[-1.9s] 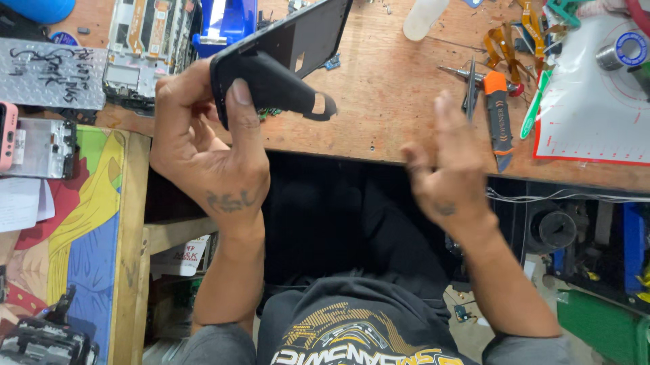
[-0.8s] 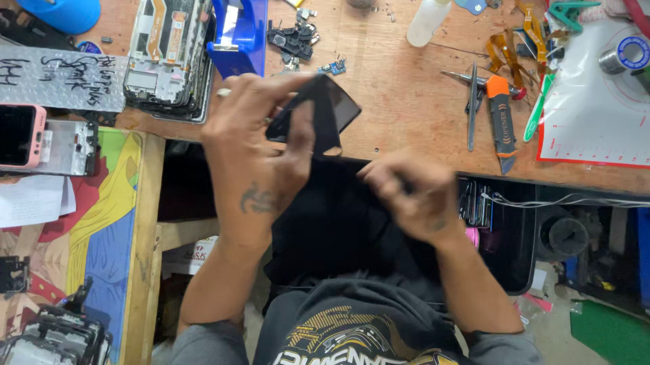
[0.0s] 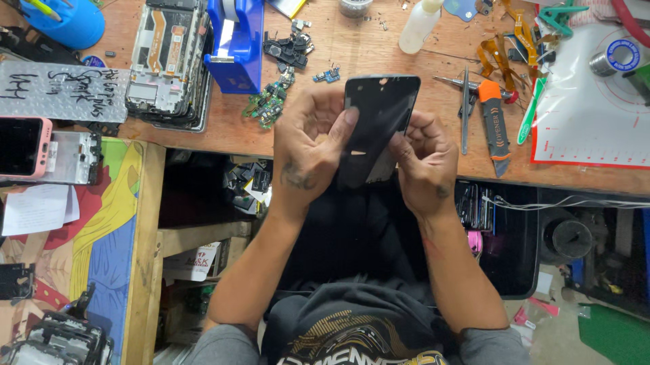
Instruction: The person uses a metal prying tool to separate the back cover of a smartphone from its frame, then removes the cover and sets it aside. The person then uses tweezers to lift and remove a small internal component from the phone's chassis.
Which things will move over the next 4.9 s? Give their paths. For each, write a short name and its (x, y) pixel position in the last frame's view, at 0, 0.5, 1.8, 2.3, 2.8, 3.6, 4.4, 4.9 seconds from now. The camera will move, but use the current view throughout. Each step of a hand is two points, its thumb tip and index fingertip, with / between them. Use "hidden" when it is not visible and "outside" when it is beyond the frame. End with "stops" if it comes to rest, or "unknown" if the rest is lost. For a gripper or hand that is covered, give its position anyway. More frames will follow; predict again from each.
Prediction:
black-backed phone chassis: (376, 130) (342, 126) (394, 108) (291, 110) outside (57, 333) stops
phone chassis with orange flex cable: (166, 61) (166, 61) (166, 61) (166, 61) (166, 61) (166, 61) (159, 34) (122, 36)
left hand: (356, 108)/(355, 95) (341, 118)/(343, 111) (344, 155)/(328, 115) (260, 171)/(248, 158) (153, 233)/(124, 230) (122, 219)/(108, 215) (163, 71)/(81, 35) (137, 57)/(43, 36)
right hand: (394, 135)/(396, 115) (372, 166)/(365, 147) (397, 192)/(378, 135) (322, 172)/(307, 152) outside outside (321, 129)/(318, 118) (339, 132)/(338, 123)

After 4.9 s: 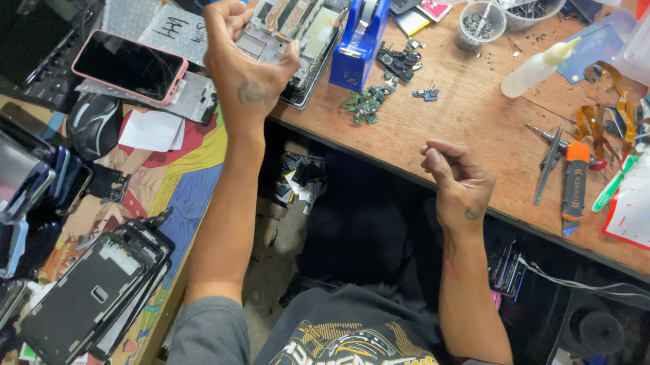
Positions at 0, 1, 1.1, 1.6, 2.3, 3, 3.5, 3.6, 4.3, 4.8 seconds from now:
phone chassis with orange flex cable: (276, 22) (485, 158) (472, 149) stops
orange and black utility knife: (574, 187) (574, 187) (574, 187) (574, 187) (574, 187) (587, 196) stops
left hand: (300, 41)/(248, 6) (458, 161)/(467, 135) (456, 166)/(467, 140) (451, 153)/(457, 128) (447, 207)/(452, 170) (439, 201)/(445, 161) stops
right hand: (430, 153)/(432, 145) (487, 195)/(492, 185) (465, 191)/(470, 175) (496, 181)/(505, 166) (623, 180)/(630, 172) (587, 173)/(604, 165) (465, 197)/(473, 179) (464, 196)/(473, 180) (458, 196)/(462, 184) (459, 208)/(461, 194)

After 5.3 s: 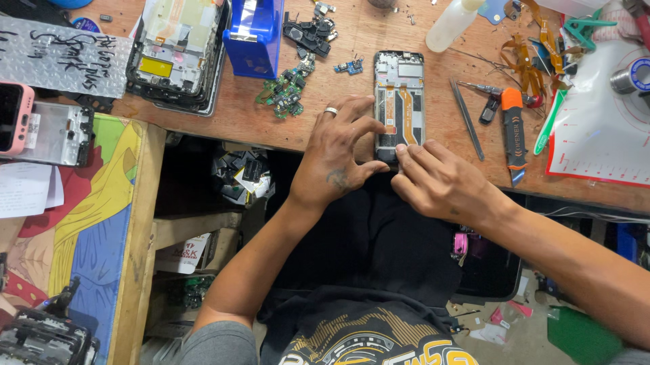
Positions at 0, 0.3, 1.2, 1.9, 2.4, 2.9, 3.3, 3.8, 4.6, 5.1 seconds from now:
black speaker module: (389, 154) (387, 154) (395, 157) (415, 137) (512, 101) (497, 94) (491, 85) (324, 21) hidden hidden
small black plastic phone part: (490, 109) (490, 109) (490, 109) (490, 109) (490, 109) (505, 113) (500, 104) (340, 32) hidden hidden
left hand: (385, 171)/(381, 131) (385, 171)/(379, 131) (393, 174)/(379, 131) (397, 174)/(384, 131) (400, 175)/(385, 132) (399, 175)/(382, 132) (396, 174)/(382, 131) (394, 174)/(382, 130) (386, 110)/(368, 85) (386, 98)/(376, 98)
right hand: (406, 179)/(410, 175) (397, 180)/(403, 173) (401, 165)/(398, 153) (434, 145)/(445, 134) (517, 118)/(518, 115) (487, 116)/(506, 115) (497, 106)/(504, 105) (340, 40)/(352, 31) (435, 120)/(440, 112) (420, 115)/(433, 105)

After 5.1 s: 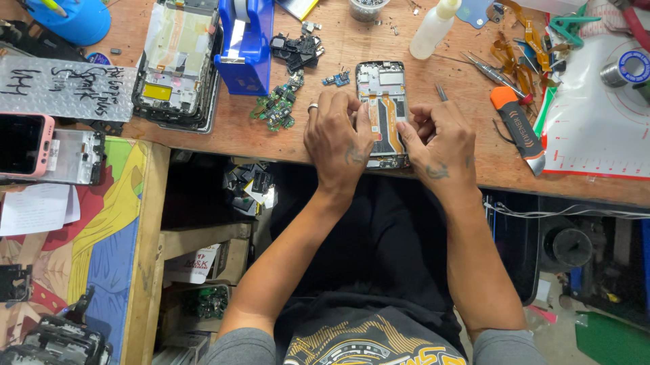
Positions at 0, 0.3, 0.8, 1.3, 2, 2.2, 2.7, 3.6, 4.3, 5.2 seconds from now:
left hand: (365, 108)/(355, 109) (367, 107)/(358, 109) (354, 91)/(339, 80) (342, 65)/(398, 82) (334, 70)/(380, 55) (331, 70)/(379, 53) (326, 66)/(380, 53) (328, 61)/(379, 52) (324, 62)/(381, 53) (328, 57)/(379, 41)
right hand: (399, 122)/(412, 112) (398, 114)/(406, 106) (410, 101)/(413, 101) (399, 106)/(403, 102) (393, 101)/(397, 104) (390, 103)/(394, 105) (386, 108)/(389, 108) (380, 106)/(391, 82) (386, 108)/(389, 110) (393, 111)/(399, 88)

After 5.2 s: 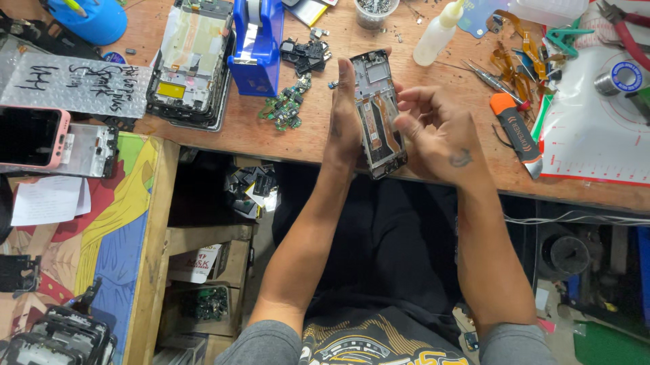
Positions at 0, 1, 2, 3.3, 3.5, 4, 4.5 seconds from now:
translucent adhesive film: (384, 117) (372, 111) (371, 125) (377, 138) (377, 138) (383, 140) (382, 144)
left hand: (337, 66)/(385, 52) (338, 65)/(384, 53) (335, 63)/(389, 54) (338, 62)/(390, 57) (340, 60)/(391, 56) (367, 76)/(395, 93) (367, 72)/(401, 96)
right hand: (397, 117)/(403, 96) (372, 114)/(384, 101) (376, 123)/(381, 124) (389, 136)/(396, 133) (389, 132)/(399, 125) (373, 141)/(374, 137) (390, 132)/(387, 140)

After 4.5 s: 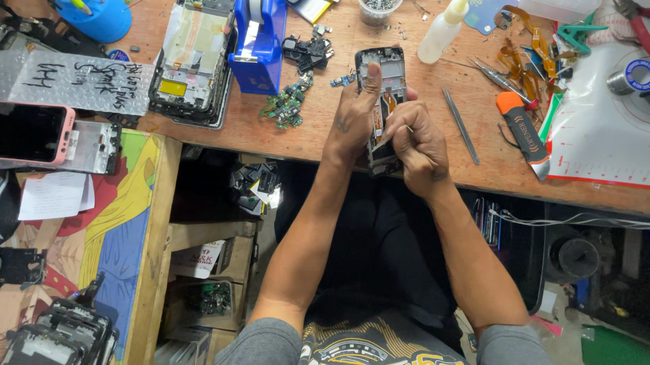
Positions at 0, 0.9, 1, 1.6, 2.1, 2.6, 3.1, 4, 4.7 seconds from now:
translucent adhesive film: (386, 140) (387, 141) (385, 140) (400, 136) (402, 138) (407, 139) (392, 143) (413, 126) (416, 118)
left hand: (372, 65)/(406, 90) (367, 59)/(406, 88) (365, 54)/(406, 85) (366, 56)/(401, 83) (372, 60)/(405, 88) (363, 59)/(405, 84) (343, 59)/(389, 69) (370, 59)/(405, 54) (352, 55)/(400, 87)
right hand: (395, 127)/(392, 136) (403, 130)/(399, 132) (389, 148)/(392, 126) (385, 145)/(389, 141) (405, 125)/(410, 122) (420, 128)/(427, 123) (388, 158)/(400, 161) (425, 95)/(431, 99) (434, 123)/(450, 124)

